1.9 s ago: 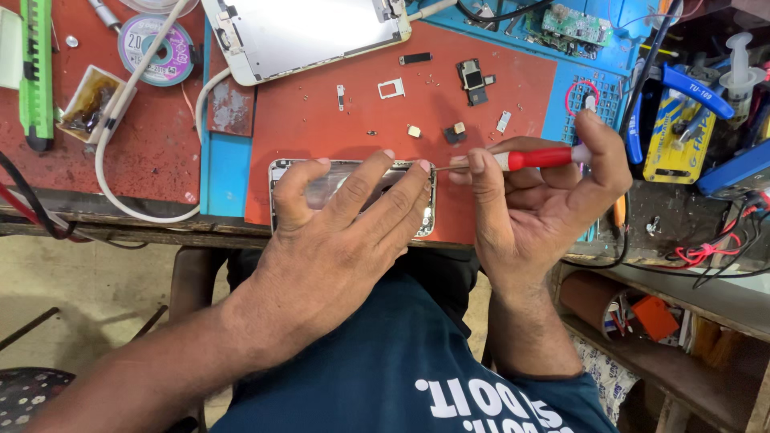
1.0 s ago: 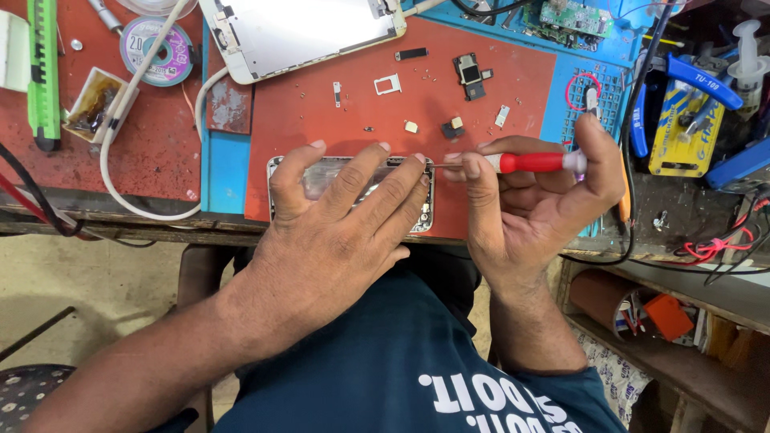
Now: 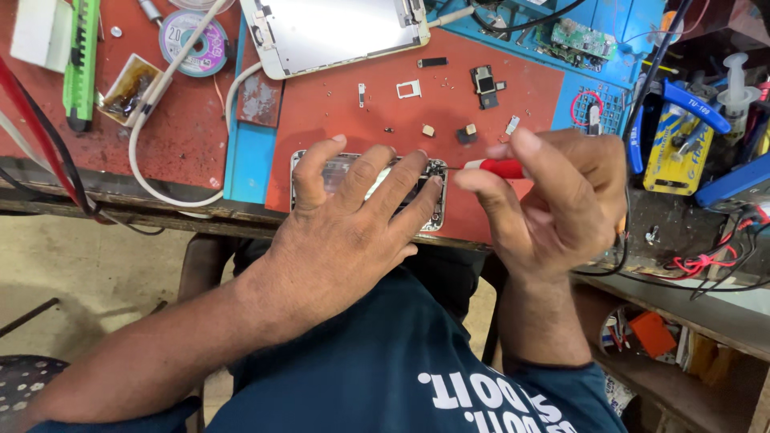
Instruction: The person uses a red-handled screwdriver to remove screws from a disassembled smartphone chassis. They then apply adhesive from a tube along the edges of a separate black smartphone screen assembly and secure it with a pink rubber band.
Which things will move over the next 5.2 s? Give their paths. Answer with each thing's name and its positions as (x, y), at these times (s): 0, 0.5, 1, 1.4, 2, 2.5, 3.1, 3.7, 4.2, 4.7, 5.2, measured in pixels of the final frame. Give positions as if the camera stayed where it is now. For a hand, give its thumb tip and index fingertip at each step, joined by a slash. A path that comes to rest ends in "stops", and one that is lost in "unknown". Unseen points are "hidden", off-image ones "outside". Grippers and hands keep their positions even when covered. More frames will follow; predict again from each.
red-handled screwdriver: (499, 168) (494, 170) (491, 169) (483, 172) (519, 247) (484, 214) (392, 109) (412, 121) (422, 181) (416, 199) (413, 203)
open smartphone chassis: (368, 190) (366, 189) (365, 188) (365, 190) (407, 209) (353, 310) (340, 262) stops
left hand: (409, 248)/(426, 182) (411, 251)/(426, 183) (414, 250)/(427, 181) (420, 246)/(427, 181) (408, 250)/(430, 157) (350, 274)/(358, 211) (325, 226)/(328, 169) stops
right hand: (466, 176)/(525, 133) (463, 169)/(524, 132) (472, 172)/(516, 135) (470, 174)/(502, 144) (476, 232)/(506, 187) (445, 220)/(432, 213) (352, 121)/(437, 62) (375, 130)/(453, 85) (380, 196)/(459, 163) (378, 205)/(450, 184) (377, 206)/(438, 191)

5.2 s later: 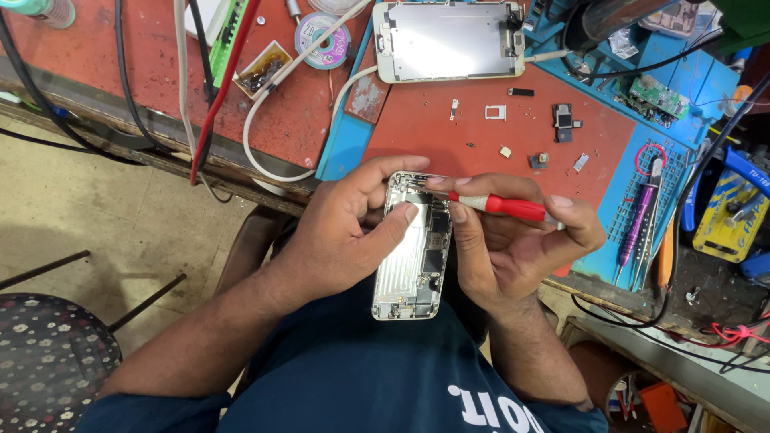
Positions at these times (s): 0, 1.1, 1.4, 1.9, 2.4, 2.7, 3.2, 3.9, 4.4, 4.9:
red-handled screwdriver: (503, 206) (472, 191) (450, 205) (454, 203) (453, 205) (559, 177) (655, 205) (497, 146) (624, 158) (461, 97)
left hand: (411, 212)/(425, 165) (407, 211)/(423, 163) (405, 213)/(420, 164) (407, 213)/(423, 166) (404, 214)/(421, 165) (402, 203)/(420, 169) (404, 206)/(419, 182) (397, 215)/(416, 167) (401, 215)/(416, 169) (400, 217)/(419, 175)
right hand: (460, 206)/(538, 196) (458, 197)/(510, 160) (447, 222)/(480, 189) (449, 209)/(478, 173) (435, 213)/(495, 183) (507, 173)/(639, 157) (597, 195)/(730, 203) (476, 146)/(500, 119) (591, 145)/(599, 137) (447, 113)/(463, 83)

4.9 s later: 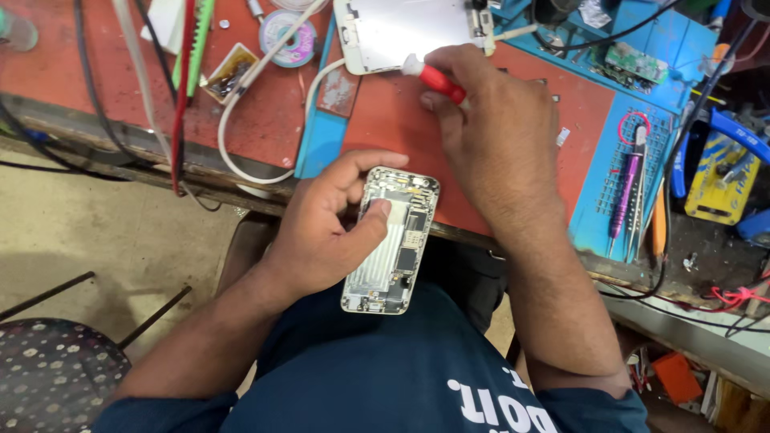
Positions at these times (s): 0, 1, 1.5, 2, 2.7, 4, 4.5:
red-handled screwdriver: (438, 81) (535, 280) (542, 336) (558, 307) (534, 300) (617, 199) (531, 89)
open smartphone chassis: (390, 241) (465, 300) (485, 295) (486, 285) (478, 289) (419, 246) (410, 247)
left hand: (386, 206)/(402, 162) (483, 258)/(491, 256) (491, 252)/(493, 258) (477, 255)/(503, 202) (487, 250)/(508, 217) (409, 193)/(425, 174) (405, 191)/(422, 173)
right hand: (426, 97)/(437, 66) (503, 267)/(538, 245) (506, 282)/(535, 266) (505, 262)/(562, 242) (491, 253)/(537, 238) (585, 186)/(596, 177) (484, 90)/(597, 60)

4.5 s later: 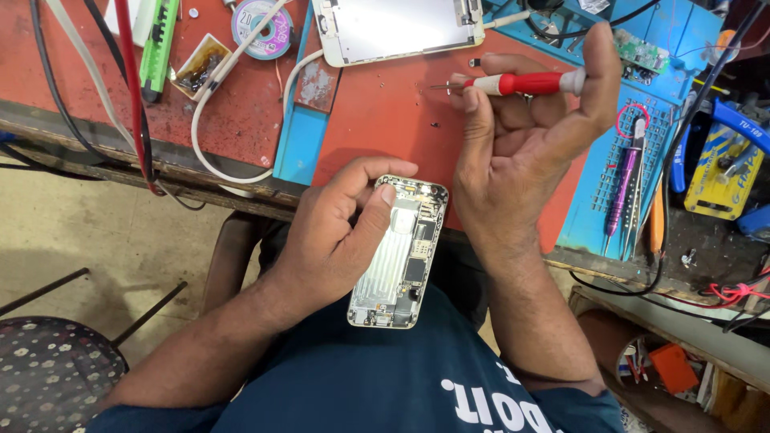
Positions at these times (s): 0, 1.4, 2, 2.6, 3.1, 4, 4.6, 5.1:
red-handled screwdriver: (523, 83) (550, 158) (513, 198) (490, 219) (492, 220) (501, 200) (496, 201) (495, 210)
open smartphone chassis: (398, 253) (396, 255) (394, 257) (393, 260) (393, 261) (393, 257) (390, 260) (386, 262)
left hand: (392, 194)/(410, 173) (394, 196)/(415, 174) (397, 214)/(418, 174) stops
right hand: (473, 84)/(595, 52) (501, 171)/(633, 129) (471, 204)/(575, 179) (450, 213)/(532, 214) (453, 213)/(531, 215) (455, 204)/(559, 184) (450, 207)/(546, 186) (449, 209)/(543, 193)

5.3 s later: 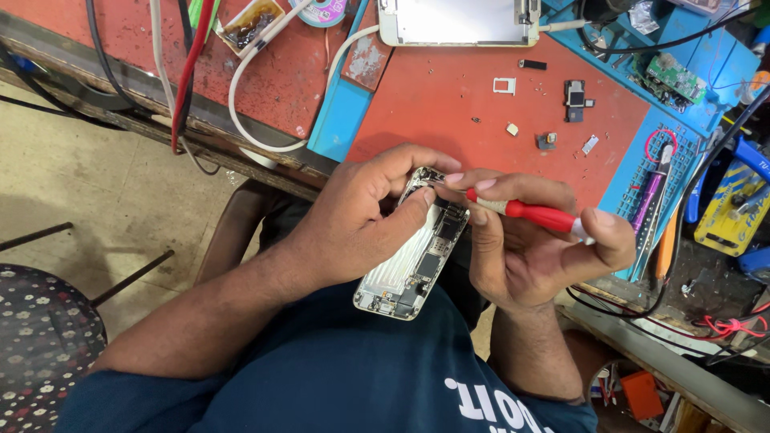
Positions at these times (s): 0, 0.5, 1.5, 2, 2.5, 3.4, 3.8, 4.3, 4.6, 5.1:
red-handled screwdriver: (526, 212) (522, 211) (519, 213) (510, 213) (492, 193) (495, 189) (480, 197) (475, 192) (480, 186) (472, 192)
right hand: (477, 204)/(582, 206) (475, 205)/(570, 207) (474, 205)/(569, 210) (458, 205)/(558, 207) (438, 189)/(531, 156) (437, 175)/(538, 159) (430, 190)/(520, 171) (464, 203)/(522, 168) (464, 197)/(523, 160) (466, 195)/(513, 157)

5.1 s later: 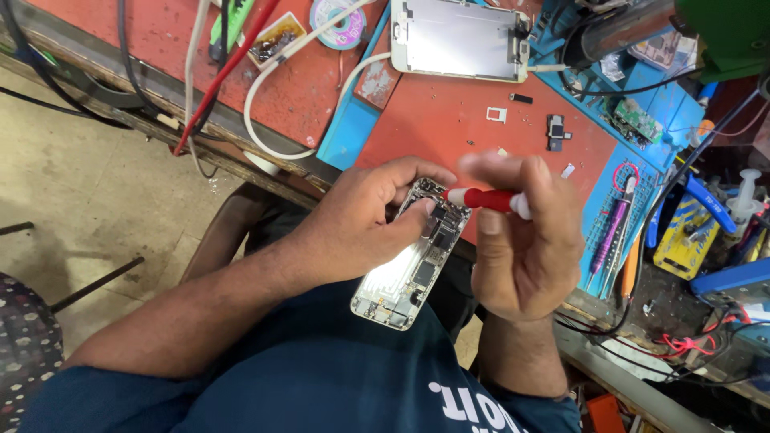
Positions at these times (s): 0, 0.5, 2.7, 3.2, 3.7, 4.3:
open smartphone chassis: (411, 255) (408, 253) hidden (441, 142) (476, 135) (480, 127)
right hand: (475, 202)/(523, 168) (458, 217)/(536, 191) unknown

